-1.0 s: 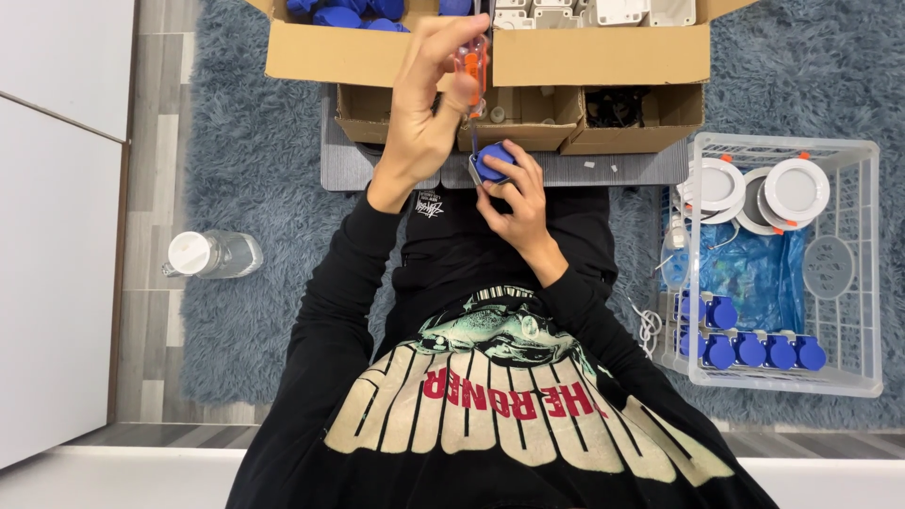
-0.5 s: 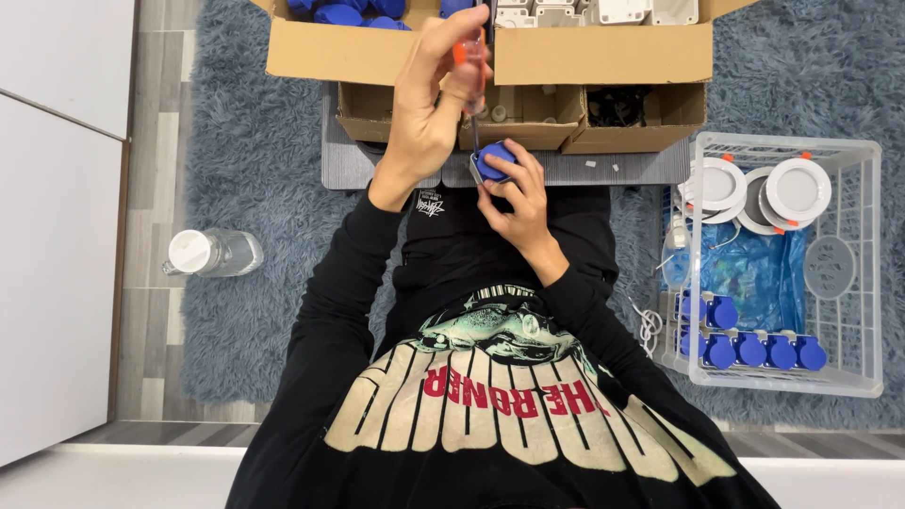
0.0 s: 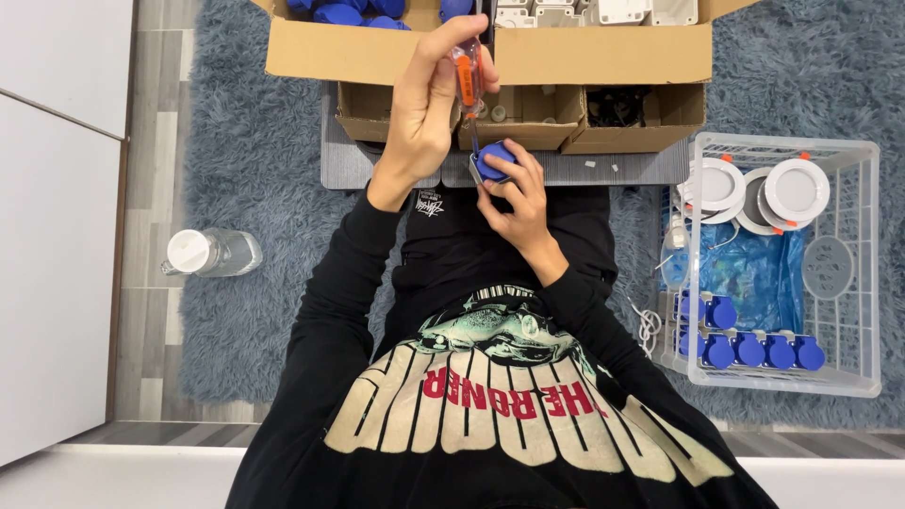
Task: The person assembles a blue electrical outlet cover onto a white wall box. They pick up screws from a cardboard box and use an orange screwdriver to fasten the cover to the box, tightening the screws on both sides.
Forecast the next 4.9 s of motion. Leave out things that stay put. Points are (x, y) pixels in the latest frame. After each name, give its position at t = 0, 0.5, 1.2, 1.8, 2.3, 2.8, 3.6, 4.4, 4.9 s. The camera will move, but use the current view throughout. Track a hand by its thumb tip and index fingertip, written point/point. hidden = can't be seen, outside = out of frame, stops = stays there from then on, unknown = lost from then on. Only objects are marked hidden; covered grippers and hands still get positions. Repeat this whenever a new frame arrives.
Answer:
orange-handled screwdriver: (470, 91) (471, 85) (470, 85) (461, 80) (441, 262) (497, 285) stops
white wall box with blue outlet cover: (492, 164) (492, 164) (493, 163) (492, 161) (496, 162) (519, 198) (507, 238) stops
left hand: (456, 62)/(481, 22) (492, 82)/(478, 20) (495, 91)/(474, 20) (477, 101)/(452, 17) (455, 261)/(461, 256) (496, 282)/(508, 287) (503, 258)/(496, 201) (504, 261)/(500, 207) (501, 256)/(501, 215)
right hand: (480, 186)/(489, 193) (480, 186)/(490, 194) (480, 187)/(489, 193) (479, 186)/(488, 192) (475, 186)/(513, 156) (510, 219)/(544, 167) (516, 258)/(528, 204) (516, 258)/(524, 213) (526, 257)/(529, 205)

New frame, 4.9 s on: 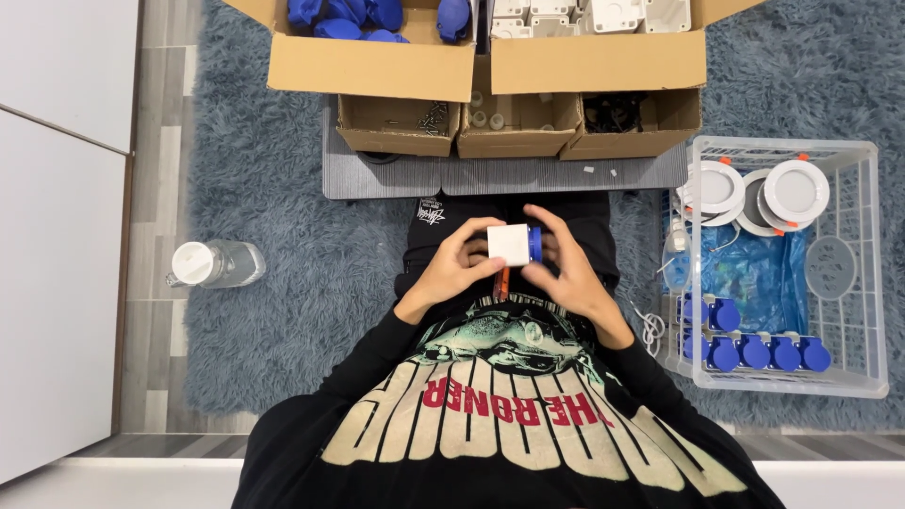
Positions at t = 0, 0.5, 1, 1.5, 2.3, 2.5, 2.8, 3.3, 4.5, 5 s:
left hand: (503, 262)/(503, 222) (495, 255)/(498, 211) (494, 250)/(499, 212) (513, 282)/(509, 223) (510, 281)/(511, 234) (507, 277)/(502, 219) (494, 247)/(507, 229) (511, 289)/(511, 227) (495, 246)/(508, 222) (516, 286)/(517, 236)
right hand: (527, 263)/(530, 211) (517, 273)/(522, 223) (517, 271)/(521, 227) (525, 255)/(524, 221) (533, 249)/(524, 221) (522, 267)/(525, 222) (512, 276)/(513, 237) (519, 265)/(521, 225) (514, 280)/(517, 241) (534, 252)/(526, 224)

